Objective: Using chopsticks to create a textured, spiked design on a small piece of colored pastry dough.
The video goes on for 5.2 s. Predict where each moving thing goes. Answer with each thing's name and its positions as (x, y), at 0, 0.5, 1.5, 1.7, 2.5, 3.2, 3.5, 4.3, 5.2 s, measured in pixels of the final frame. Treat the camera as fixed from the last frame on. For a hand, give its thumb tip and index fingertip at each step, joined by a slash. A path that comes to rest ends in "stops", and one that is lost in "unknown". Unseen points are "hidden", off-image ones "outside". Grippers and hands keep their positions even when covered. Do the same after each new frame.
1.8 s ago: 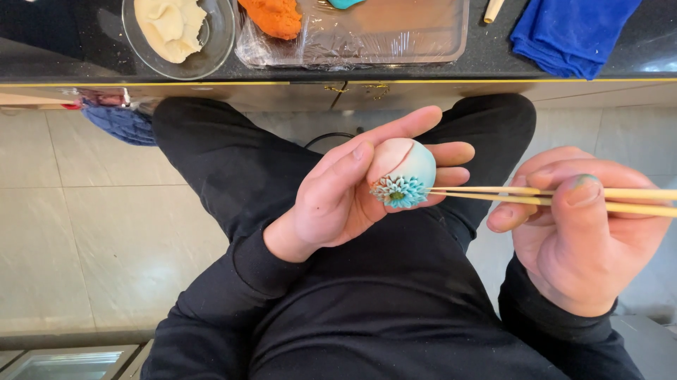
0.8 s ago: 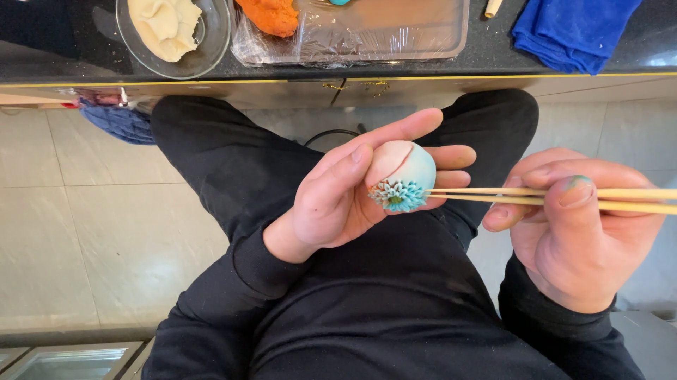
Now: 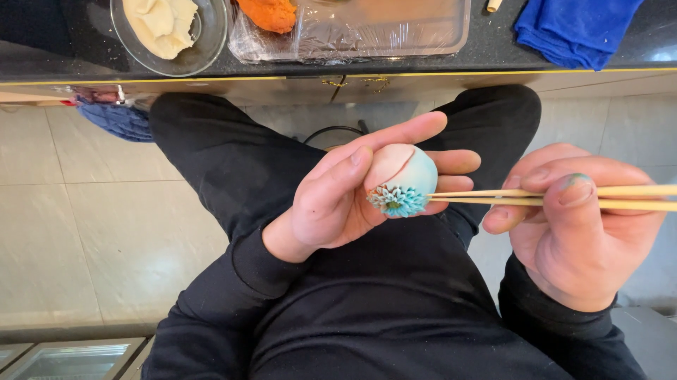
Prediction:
pink and teal dough flower ball: (402, 180) (403, 181) (402, 169) (401, 168) (400, 153) (412, 191) (407, 194) (414, 197) (411, 197)
pair of wooden chopsticks: (565, 197) (565, 199) (568, 206) (568, 204) (655, 80) (642, 179) (578, 234) (568, 225) (564, 222)
left hand: (369, 153)/(437, 117) (369, 154)/(440, 117) (368, 143)/(430, 106) (367, 142)/(431, 104) (369, 116)/(431, 99) (387, 156)/(445, 123) (390, 144)/(457, 171) (403, 147)/(462, 182) (399, 145)/(460, 180)
right hand: (568, 176)/(537, 186) (571, 177)/(538, 187) (588, 189)/(557, 188) (598, 188)/(560, 188) (675, 55)/(647, 59) outside/(661, 168) (636, 250)/(591, 215) (594, 225)/(554, 206) (584, 222)/(548, 202)

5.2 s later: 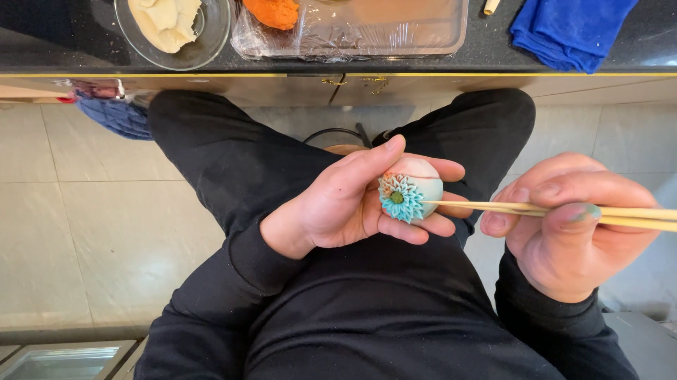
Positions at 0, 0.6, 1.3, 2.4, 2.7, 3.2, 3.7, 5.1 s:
pink and teal dough flower ball: (411, 190) (407, 183) (412, 178) (394, 168) stops
pair of wooden chopsticks: (561, 212) (573, 214) (599, 199) (563, 185) (559, 182) (554, 182) (555, 183) (561, 189)
left hand: (400, 139)/(459, 174) (389, 135)/(453, 155) (381, 160)/(435, 127) (370, 124)/(437, 128) stops
right hand: (580, 211)/(545, 194) (623, 213)/(574, 196) (493, 183)/(483, 181) (567, 166)/(542, 171) (557, 162)/(535, 168) (545, 163)/(529, 167) (545, 164)/(524, 168) (529, 161)/(510, 167)

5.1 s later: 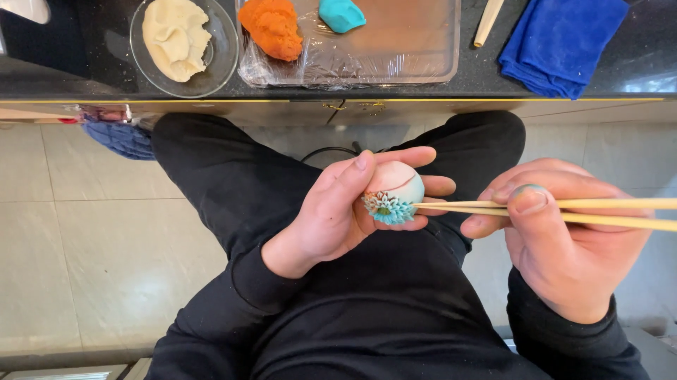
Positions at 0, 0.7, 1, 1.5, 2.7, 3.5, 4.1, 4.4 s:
pink and teal dough flower ball: (394, 192) (394, 188) (392, 188) (409, 218) (407, 218) (403, 210) stops
left hand: (373, 154)/(433, 155) (372, 150)/(428, 150) (371, 149)/(430, 151) (408, 171)/(456, 203) (404, 170)/(455, 203) (398, 171)/(445, 183) stops
right hand: (520, 184)/(503, 189) (531, 191)/(506, 207) (554, 196)/(537, 195) (552, 191)/(523, 196) (539, 198)/(516, 202) (573, 200)/(551, 203) (539, 193)/(519, 200) (534, 193)/(516, 200)

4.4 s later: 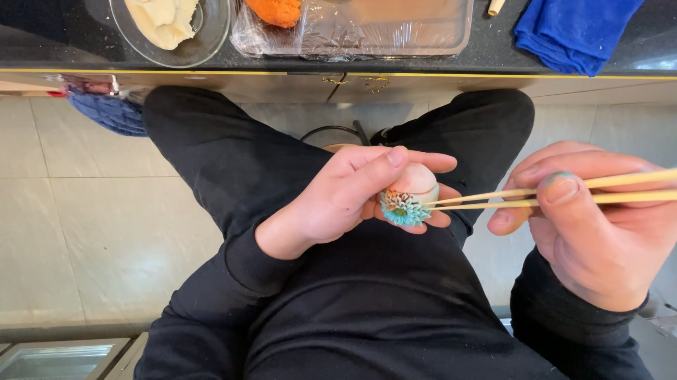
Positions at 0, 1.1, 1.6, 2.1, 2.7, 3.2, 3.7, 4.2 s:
pink and teal dough flower ball: (408, 194) (410, 196) (409, 194) (409, 193) (407, 189) (409, 164) (411, 162) (412, 198)
pair of wooden chopsticks: (557, 196) (557, 194) (560, 199) (562, 200) (563, 201) (574, 184) (581, 175) (558, 190)
left hand: (407, 153)/(453, 164) (407, 159)/(454, 165) (406, 156)/(455, 162) (406, 156)/(451, 158) (400, 154)/(448, 153) (392, 133)/(431, 131) (387, 138)/(436, 119) (405, 166)/(455, 174)
right hand: (551, 176)/(529, 184) (549, 172)/(527, 182) (549, 178)/(527, 187) (552, 175)/(529, 185) (559, 178)/(543, 191) (590, 163)/(567, 171) (603, 153)/(573, 158) (574, 174)/(542, 179)

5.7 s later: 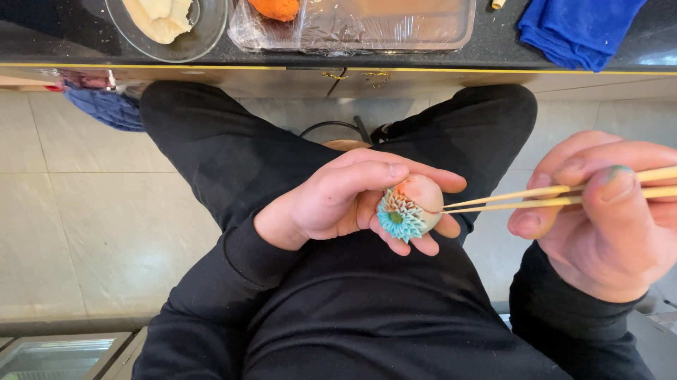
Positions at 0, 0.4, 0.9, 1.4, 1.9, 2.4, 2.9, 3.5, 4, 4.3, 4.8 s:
pink and teal dough flower ball: (410, 207) (414, 204) (414, 204) (414, 205) (414, 205) (415, 204) (416, 199) (415, 193) (412, 187) stops
pair of wooden chopsticks: (571, 194) (560, 193) (555, 189) (555, 192) (554, 194) (556, 195) (558, 194) (561, 189) (563, 187) (558, 187) (554, 189)
left hand: (407, 173)/(461, 185) (412, 173)/(460, 180) (412, 173)/(460, 178) (411, 175)/(460, 179) (411, 175)/(459, 179) (412, 175)/(459, 177) (412, 172)/(456, 171) (410, 165)/(455, 166) (403, 153)/(456, 155) (402, 155)/(455, 157) (403, 158)/(456, 161)
right hand: (608, 172)/(573, 175) (569, 173)/(543, 176) (554, 170)/(530, 170) (550, 172)/(529, 175) (549, 174)/(527, 180) (551, 172)/(531, 185) (554, 169)/(532, 180) (575, 168)/(553, 175) (582, 165)/(552, 172) (572, 167)/(546, 172) (564, 170)/(542, 174)

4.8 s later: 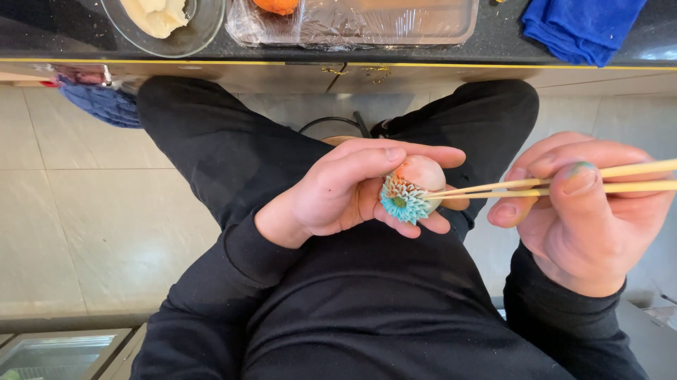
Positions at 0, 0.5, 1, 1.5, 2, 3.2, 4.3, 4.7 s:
pink and teal dough flower ball: (413, 189) (412, 192) (412, 190) (413, 190) (414, 190) (414, 191) (406, 169) (400, 160)
pair of wooden chopsticks: (560, 187) (559, 187) (570, 189) (563, 187) (560, 185) (564, 190) (589, 155) (663, 69)
left hand: (406, 155)/(459, 158) (406, 158)/(460, 164) (405, 156)/(457, 158) (407, 159)/(457, 158) (408, 160)/(457, 158) (408, 162)/(459, 157) (390, 136)/(444, 131) (387, 127)/(441, 125)
right hand: (571, 167)/(547, 171) (568, 166)/(545, 171) (589, 165)/(560, 175) (574, 165)/(547, 173) (561, 163)/(538, 169) (557, 166)/(536, 181) (653, 137)/(615, 140) (668, 36)/(650, 42)

